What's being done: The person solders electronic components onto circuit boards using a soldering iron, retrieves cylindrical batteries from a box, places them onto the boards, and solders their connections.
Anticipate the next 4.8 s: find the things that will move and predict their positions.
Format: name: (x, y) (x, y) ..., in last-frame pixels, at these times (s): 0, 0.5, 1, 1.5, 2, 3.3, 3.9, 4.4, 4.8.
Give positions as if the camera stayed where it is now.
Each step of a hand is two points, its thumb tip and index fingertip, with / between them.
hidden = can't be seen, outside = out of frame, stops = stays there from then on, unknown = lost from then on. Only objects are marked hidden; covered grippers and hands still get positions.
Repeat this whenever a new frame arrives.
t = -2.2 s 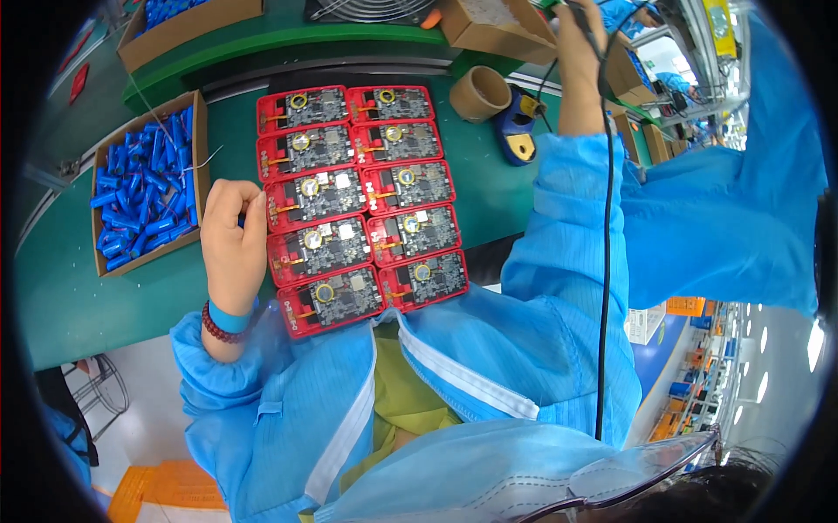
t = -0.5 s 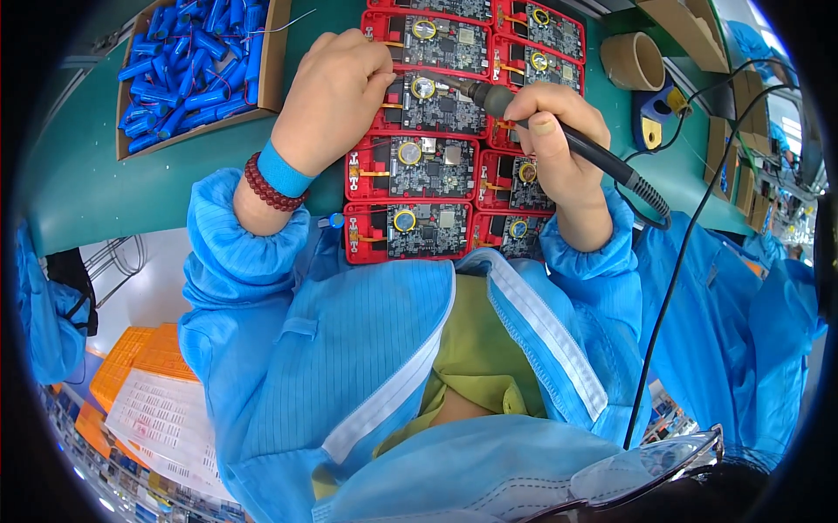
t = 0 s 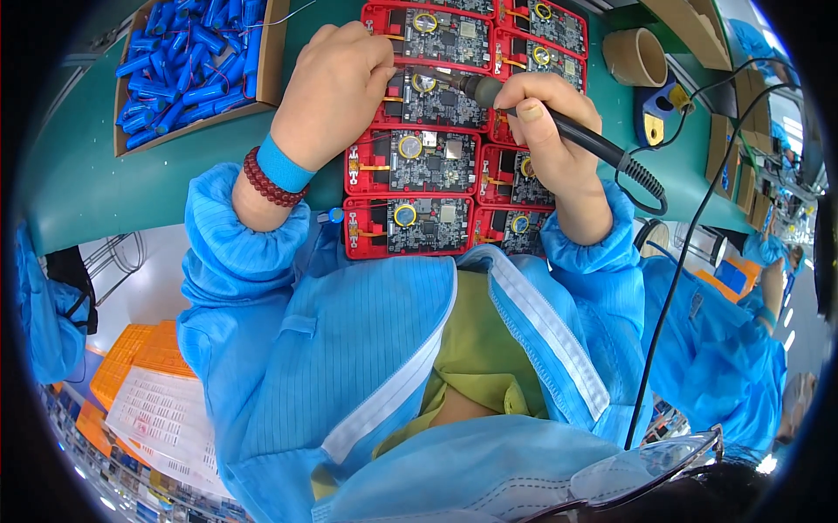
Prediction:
black soldering iron: (530, 110) (558, 117) (595, 131) (612, 140) (617, 156) (561, 161) (587, 166) (758, 57) (661, 81)
left hand: (382, 65)/(378, 62) (386, 66)/(381, 62) (383, 61)/(383, 61) (205, 88)/(209, 73) (226, 76)/(233, 57) (482, 150)/(483, 146) (486, 132)/(498, 128) (374, 7)/(372, 15) (388, 2)/(383, 4)
right hand: (512, 104)/(501, 100) (538, 115)/(523, 106) (598, 130)/(572, 115) (642, 163)/(606, 128) (629, 163)/(602, 138) (521, 158)/(554, 136) (588, 158)/(596, 143) unknown

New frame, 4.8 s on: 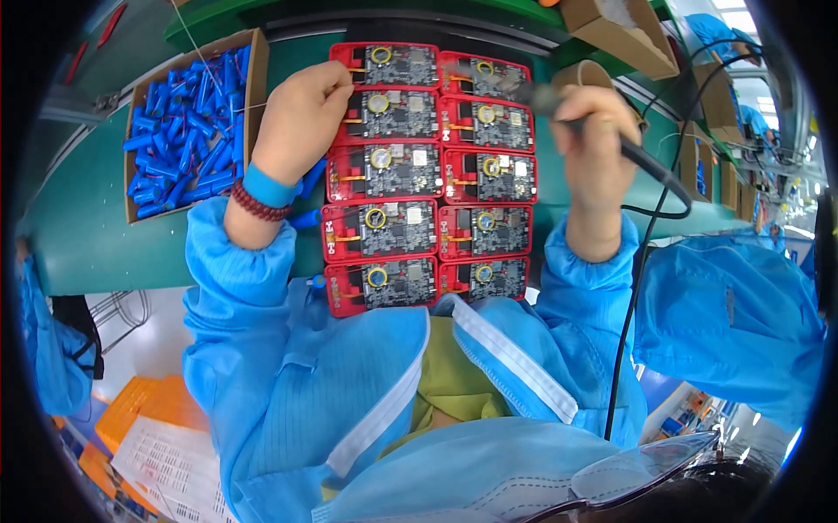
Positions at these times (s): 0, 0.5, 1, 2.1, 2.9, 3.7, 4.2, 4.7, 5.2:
black soldering iron: (583, 120) (478, 109) (467, 107) (469, 106) (511, 111) (586, 173) (546, 196) (485, 219) (513, 210)
blue cylindrical battery: hidden hidden hidden hidden hidden hidden (319, 194) (408, 284) hidden
left hand: (345, 87)/(342, 88) (341, 97)/(337, 96) (341, 97)/(340, 96) (344, 92)/(342, 87) (342, 90)/(343, 88) (227, 149)/(233, 127) (290, 173)/(305, 151) (427, 227)/(430, 225) (432, 231)/(437, 232)
right hand: (594, 115)/(562, 109) (460, 95)/(443, 102) (448, 99)/(436, 106) (454, 94)/(436, 99) (505, 107)/(484, 99) (611, 194)/(576, 152) (520, 206)/(522, 177) (453, 226)/(460, 202) (473, 222)/(482, 205)

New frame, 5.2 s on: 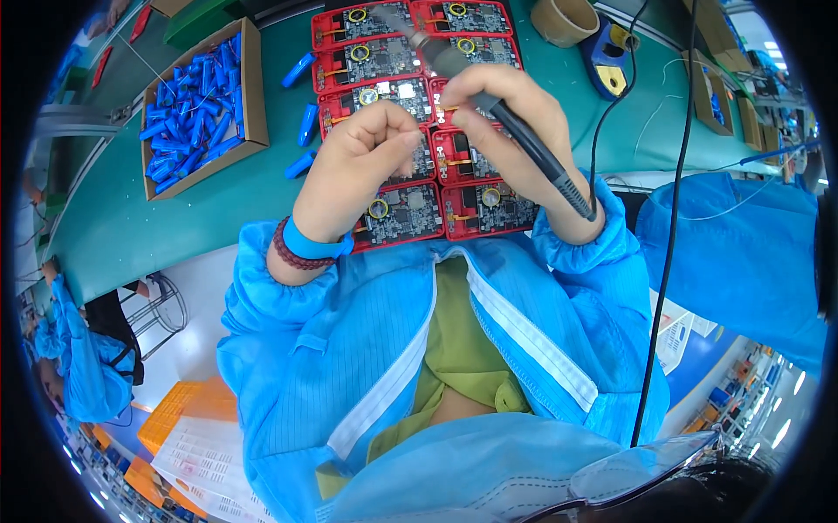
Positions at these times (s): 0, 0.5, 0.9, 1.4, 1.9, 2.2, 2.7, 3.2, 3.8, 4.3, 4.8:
black soldering iron: (487, 99) (452, 136) (469, 123) (664, 13) outside outside outside outside outside outside outside
left hand: (415, 139)/(422, 141) (410, 129)/(410, 126) (424, 120)/(423, 114) (310, 43)/(309, 47) (314, 4)/(310, 10) (327, 9)/(323, 15) (336, 17)/(333, 22) stops
right hand: (454, 123)/(450, 95) (436, 141)/(418, 114) (445, 119)/(438, 101) outside outside outside outside outside outside outside outside

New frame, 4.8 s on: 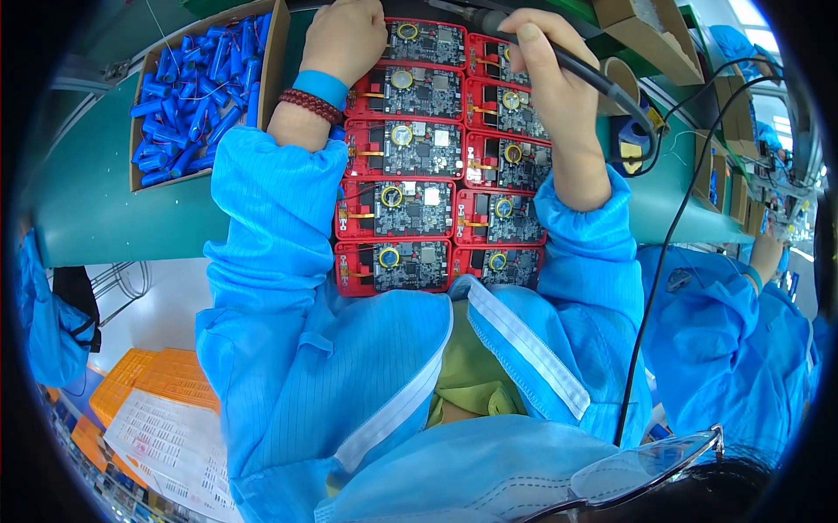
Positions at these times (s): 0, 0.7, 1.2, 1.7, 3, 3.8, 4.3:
black soldering iron: (540, 43) (639, 147) (625, 185) (531, 208) (540, 233) (728, 93) (546, 191)
blue cylindrical battery: hidden hidden (303, 86) (485, 220) hidden (432, 255) hidden
left hand: (376, 19)/(370, 21) (251, 38)/(246, 35) (268, 84)/(277, 63) (474, 191)/(475, 194) (482, 223)/(479, 222) (459, 200)/(455, 205) (481, 187)/(477, 189)
right hand: (524, 30)/(505, 25) (631, 146)/(630, 125) (607, 180)/(611, 158) (499, 207)/(508, 182) (513, 234)/(521, 222) (729, 68)/(738, 60) (499, 203)/(514, 166)

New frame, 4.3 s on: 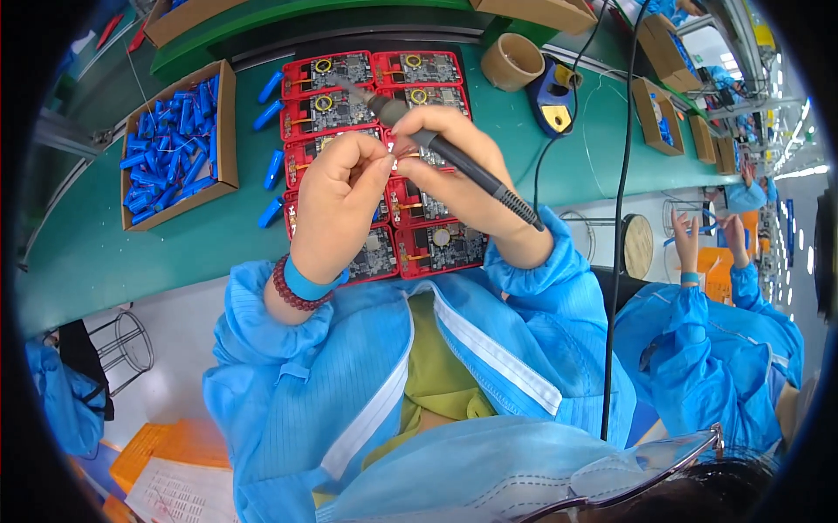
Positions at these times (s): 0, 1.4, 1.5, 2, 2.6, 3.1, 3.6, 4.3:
black soldering iron: (439, 144) (599, 50) (598, 78) (586, 219) (557, 273) (541, 273) (538, 268) (537, 262)
left hand: (387, 162)/(385, 164) (333, 181)/(332, 187) (334, 184)/(332, 189) (339, 232)/(337, 236) (411, 229)/(406, 232) (418, 231)/(416, 234) stops
right hand: (403, 168)/(401, 131) (585, 25)/(583, 17) (584, 54)/(576, 45) (572, 204)/(554, 199) (546, 279)/(533, 267) (524, 277)/(518, 269) (522, 271)/(516, 264) (527, 263)/(517, 257)

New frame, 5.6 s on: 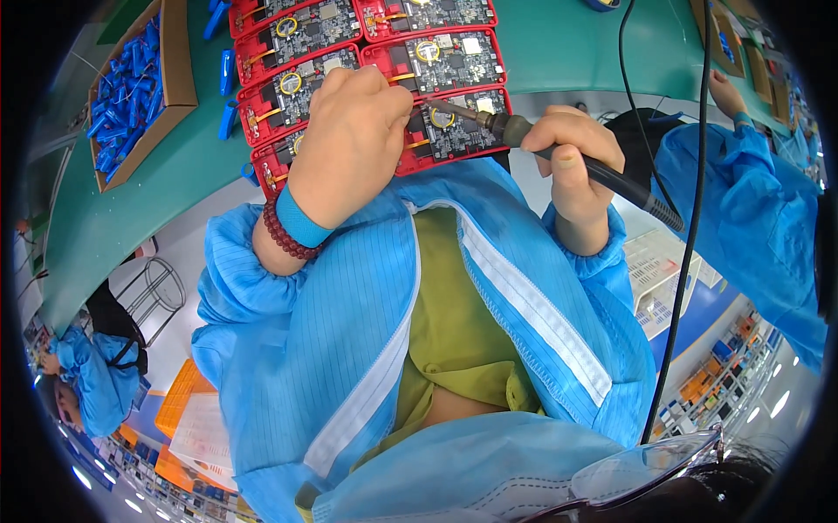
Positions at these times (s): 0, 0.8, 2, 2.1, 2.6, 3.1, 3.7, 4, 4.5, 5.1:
black soldering iron: (560, 153) (554, 80) (563, 89) (558, 86) (568, 82) (440, 72) (479, 65) (442, 91) (453, 87) hidden
blue cylindrical battery: hidden hidden hidden hidden (113, 105) (377, 93) hidden hidden hidden hidden
left hand: (396, 117)/(403, 114) (402, 169)/(396, 105) (144, 113)/(143, 111) (144, 110)/(143, 109) (77, 111)/(84, 105) (339, 38)/(355, 38) (398, 92)/(394, 97) (393, 93)/(386, 91) (395, 80)/(393, 78) (299, 62)/(297, 68)
right hand: (543, 153)/(529, 143) (564, 94)/(539, 57) (568, 93)/(545, 62) (566, 93)/(541, 63) (576, 93)/(549, 63) (401, 84)/(397, 51) (434, 81)/(427, 48) (427, 96)/(397, 70) (441, 93)/(415, 63) unknown

